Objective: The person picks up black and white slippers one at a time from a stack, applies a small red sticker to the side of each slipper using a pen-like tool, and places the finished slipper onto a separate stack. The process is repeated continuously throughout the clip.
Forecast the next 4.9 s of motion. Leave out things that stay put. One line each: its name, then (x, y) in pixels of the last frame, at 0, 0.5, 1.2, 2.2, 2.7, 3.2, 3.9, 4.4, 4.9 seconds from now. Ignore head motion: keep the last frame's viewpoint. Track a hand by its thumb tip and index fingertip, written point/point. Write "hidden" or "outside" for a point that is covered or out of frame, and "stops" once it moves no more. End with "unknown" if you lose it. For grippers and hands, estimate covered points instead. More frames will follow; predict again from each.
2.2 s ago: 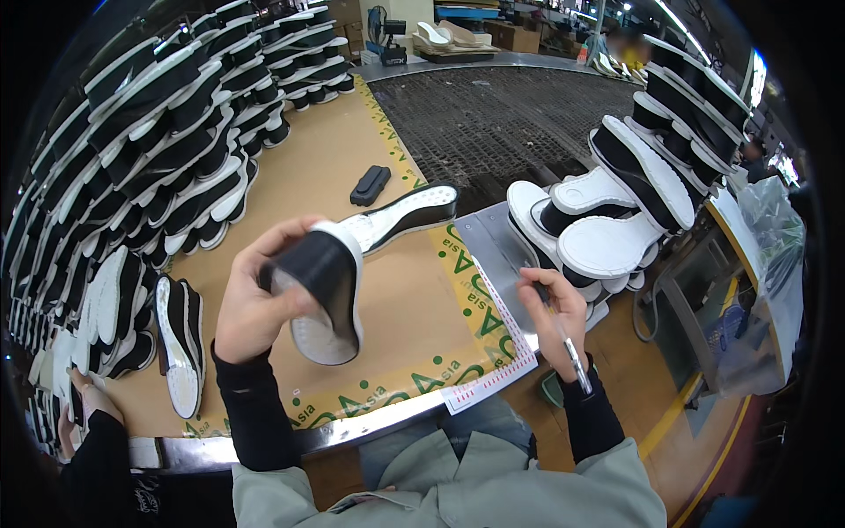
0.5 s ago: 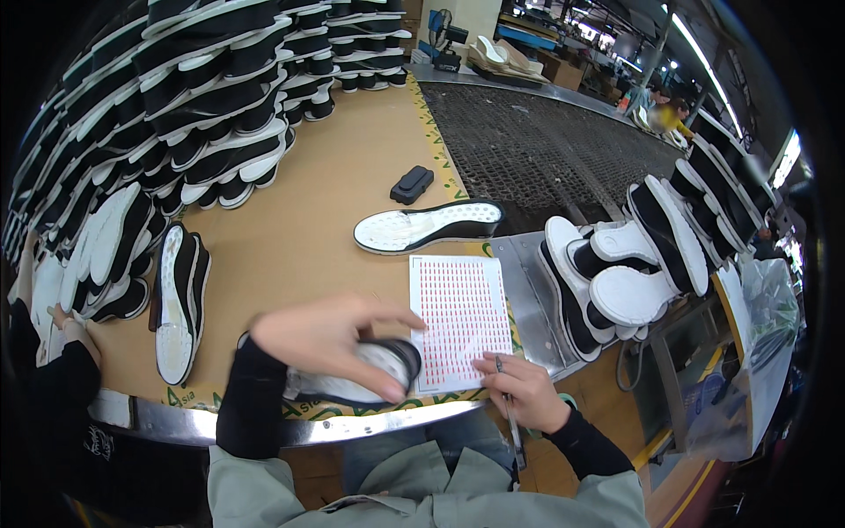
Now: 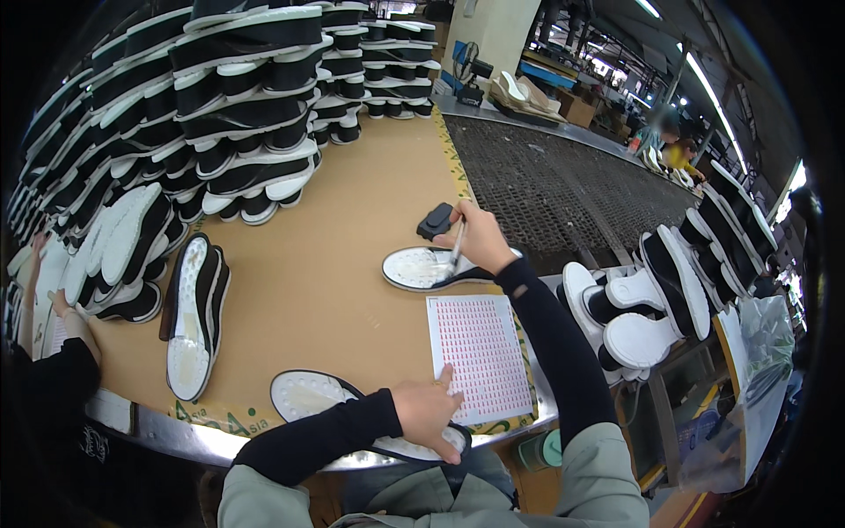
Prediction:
black and white wedge slipper sole: (359, 412) (361, 414) (360, 411) (406, 352) (407, 370) (421, 394) (421, 450) (432, 353) (379, 306)
clear pen with black grip: (458, 243) (433, 216) (512, 343) (496, 336) (519, 332) (568, 359) (580, 430) (593, 395) (583, 407)
small black case: (436, 220) (427, 209) (491, 348) stops
left hand: (454, 465)/(452, 397) (455, 463)/(453, 398) (449, 441)/(442, 381) (437, 420)/(470, 312) (463, 376)/(462, 307) (479, 431)/(491, 353) (483, 441)/(502, 406) (407, 251)/(431, 253) (307, 196)/(352, 200)
right hand: (438, 242)/(458, 223) (416, 231)/(442, 198) (513, 319)/(522, 311) (506, 317)/(508, 310) (520, 307)/(529, 307) (552, 313)/(576, 314) (526, 435)/(566, 425) (573, 325)/(585, 313) (558, 346)/(543, 319)

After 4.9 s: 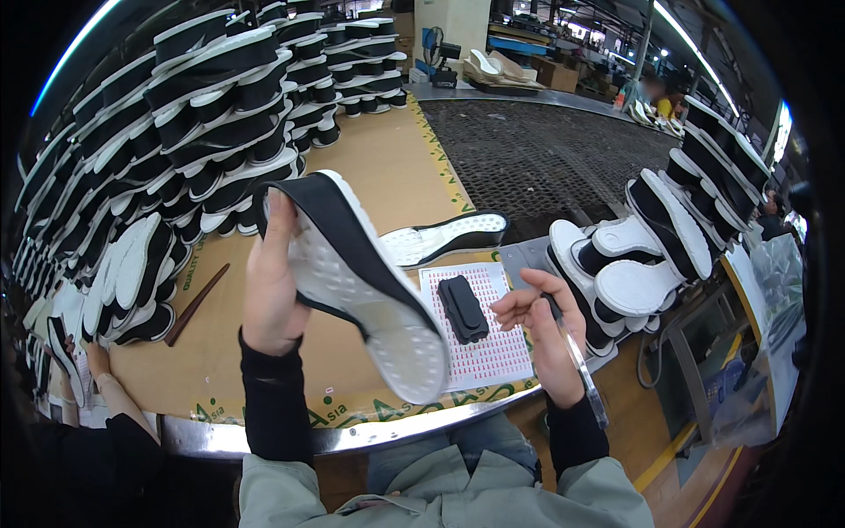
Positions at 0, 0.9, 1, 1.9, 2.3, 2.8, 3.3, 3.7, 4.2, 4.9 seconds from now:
black and white wedge slipper sole: (359, 284) (258, 317) stops
black and white wedge slipper sole: (442, 239) (437, 241) (415, 232) (411, 364) (414, 361) (417, 365) (415, 365) (415, 364) (417, 361) (392, 333)
clear pen with black grip: (576, 359) (506, 243) (485, 264) (521, 355) (516, 354) (490, 327) (492, 338) (485, 328) (535, 382) (529, 422)
left hand: (271, 193)/(316, 191) (352, 252)/(326, 224) (373, 262)/(347, 216) (384, 342)/(395, 319) (394, 345)/(406, 308) (405, 357)/(419, 299) (406, 357)/(416, 311) (404, 358)/(412, 320) (405, 358)/(414, 322) (435, 416)/(455, 374)
right hand: (538, 298)/(521, 274) (474, 246)/(482, 207) (465, 252)/(472, 217) (464, 335)/(456, 346) (453, 336)/(455, 349) (424, 312)/(429, 321) (423, 323)/(437, 333) (419, 322)/(438, 333) (471, 365)/(476, 369) (476, 385)/(480, 388)

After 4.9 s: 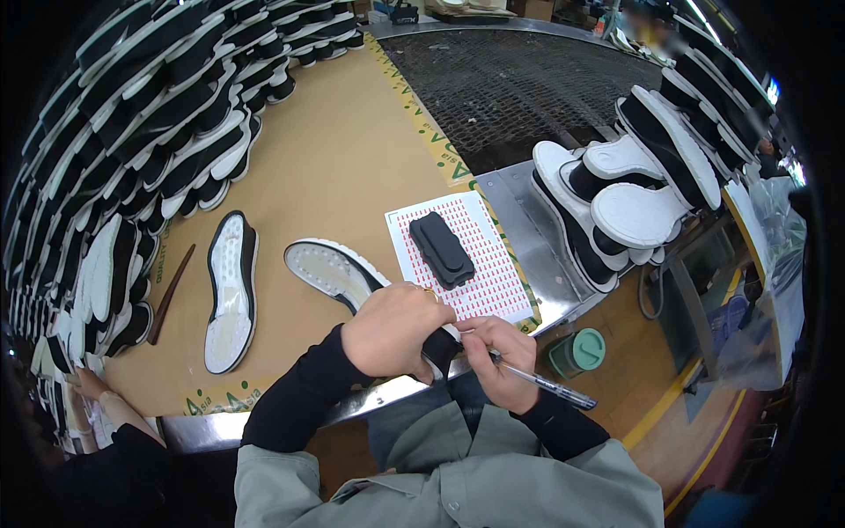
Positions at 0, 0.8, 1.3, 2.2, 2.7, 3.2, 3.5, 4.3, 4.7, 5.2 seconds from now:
black and white wedge slipper sole: (363, 288) (394, 308) (392, 306) (391, 303) (376, 305) (362, 295) (364, 291) (358, 288) (352, 274) (349, 272)
clear pen with black grip: (528, 376) (609, 330) (598, 315) (578, 336) (555, 348) (524, 349) (513, 353) (517, 351) (499, 358) (490, 362)
left hand: (423, 376)/(440, 326) (421, 359)/(406, 246) (429, 334)/(393, 235) (433, 337)/(381, 240) (398, 338)/(347, 239) (368, 324)/(341, 231) (372, 321)/(343, 229) (364, 324)/(332, 227) (329, 287)/(329, 212) (317, 257)/(331, 208)
right hand: (463, 337)/(468, 340) (478, 253)/(480, 276) (437, 230)/(450, 244) (467, 247)/(465, 267) (441, 258)/(437, 270) (428, 279)/(425, 293) (434, 281)/(431, 291) (445, 280)/(432, 288) (421, 298)/(424, 309) (410, 313)/(427, 323)

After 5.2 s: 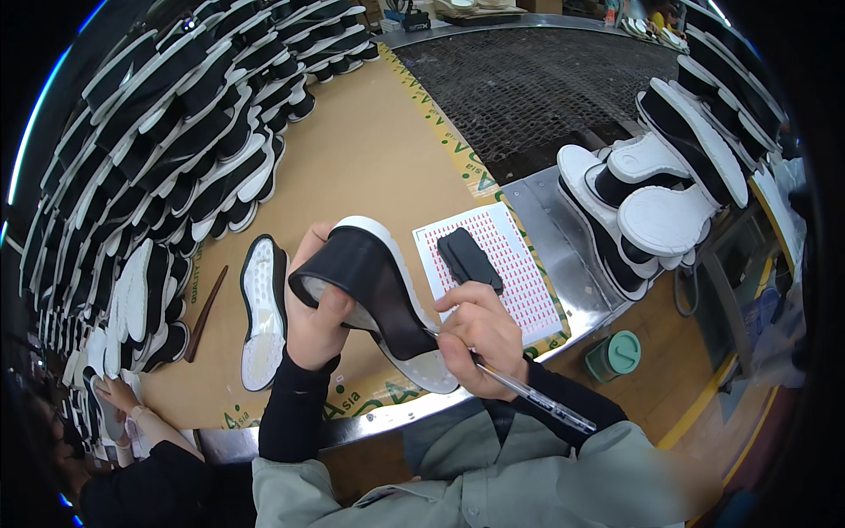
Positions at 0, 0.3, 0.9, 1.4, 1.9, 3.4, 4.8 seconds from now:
black and white wedge slipper sole: (374, 301) (379, 300) (381, 320) (386, 314) (386, 317) (372, 306) (393, 361)
clear pen with black grip: (515, 383) (533, 385) (553, 342) (535, 371) (524, 385) (570, 254) (504, 330)
left hand: (340, 293)/(354, 236) (345, 289)/(360, 238) (294, 260)/(357, 222) (358, 336)/(366, 233) (382, 348)/(367, 240) (314, 255)/(368, 210) (440, 320)/(462, 288)
right hand: (436, 336)/(454, 345) (458, 345)/(471, 353) (478, 323)/(489, 300) (446, 322)/(451, 304) (434, 325)/(445, 307) (527, 219)/(520, 213) (438, 300)/(428, 296)

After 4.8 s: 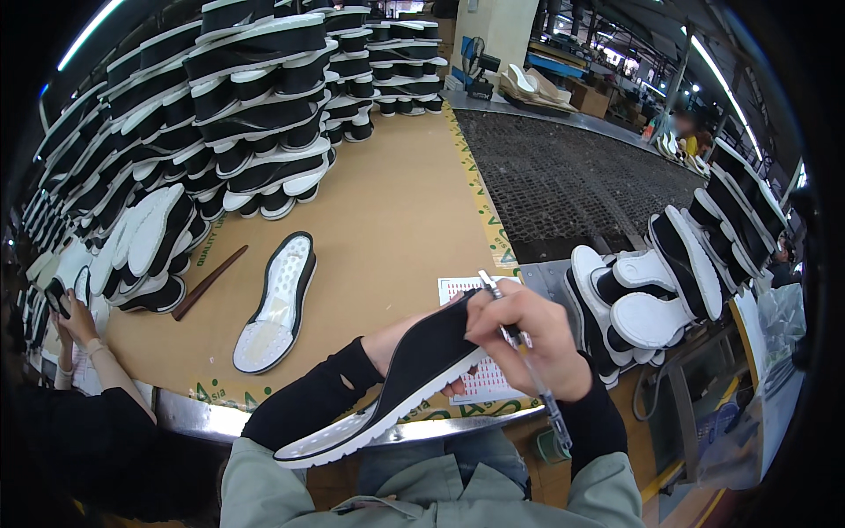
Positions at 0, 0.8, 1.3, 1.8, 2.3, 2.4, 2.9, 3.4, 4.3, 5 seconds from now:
black and white wedge slipper sole: (277, 304) (277, 304) (277, 304) (267, 311) (258, 318) (253, 330) (217, 353) (187, 352) (197, 350) (197, 350)
black and white wedge slipper sole: (396, 383) (277, 318) (267, 304) (281, 300) (272, 356) (264, 364) (190, 344) (163, 337) (171, 340) (171, 340)
black and white wedge slipper sole: (687, 261) (687, 261) (687, 261) (687, 261) (687, 261) (687, 261) (687, 261) (687, 261) (690, 261) (617, 264)
clear pen with black grip: (528, 366) (546, 393) (526, 391) (524, 405) (525, 395) (527, 394) (530, 394) (548, 395) (697, 326) (712, 327)
left hand: (463, 354)/(481, 334) (309, 233)/(309, 235) (257, 264)/(246, 243) (271, 350)/(250, 323) (206, 367)/(198, 340) (193, 377)/(183, 354) (174, 409)/(191, 394) (129, 405)/(153, 396) (299, 337)/(267, 280) (437, 343)/(433, 276)
right hand: (478, 334)/(482, 326) (512, 354)/(520, 351) (497, 360)/(504, 358) (497, 365)/(503, 363) (499, 365)/(505, 363) (500, 365)/(506, 364) (501, 365)/(508, 363) (517, 364)/(525, 358) (698, 289)/(711, 279) (672, 264)/(690, 255)

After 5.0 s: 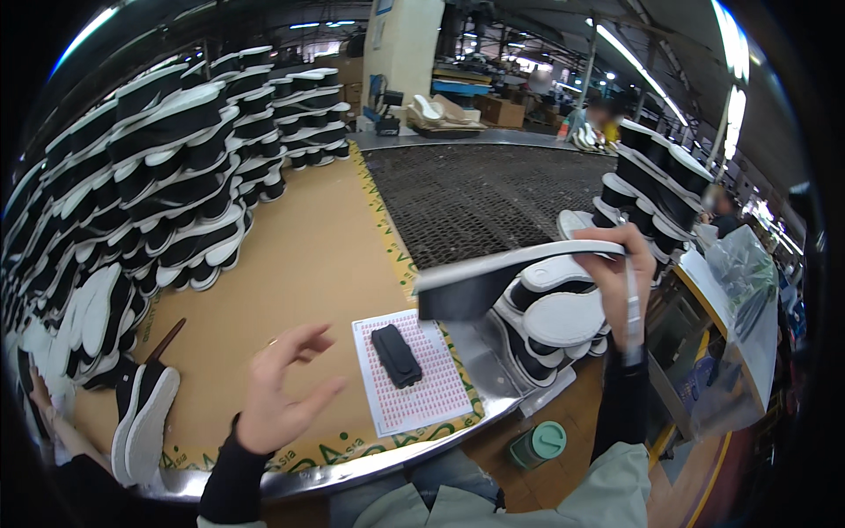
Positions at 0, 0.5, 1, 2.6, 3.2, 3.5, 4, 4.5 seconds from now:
black and white wedge slipper sole: (508, 275) (332, 349) (306, 374) (328, 416) (327, 409) (323, 403) (326, 379) (314, 363)
clear pen with black grip: (632, 306) (484, 335) (374, 436) (469, 400) (460, 350) (456, 344) (447, 345) (360, 392)
left hand: (342, 386)/(324, 326) (309, 317)/(308, 290) (270, 327)/(268, 302) (298, 378)/(287, 370) (293, 373)/(284, 365) (289, 370)/(282, 362) (281, 362)/(269, 356) (280, 364)/(269, 357)
right hand: (572, 258)/(590, 244) (412, 332)/(413, 284) (339, 442)/(347, 374) (435, 370)/(434, 354) (442, 339)/(439, 324) (441, 340)/(436, 326) (432, 327)/(439, 315) (347, 374)/(355, 364)

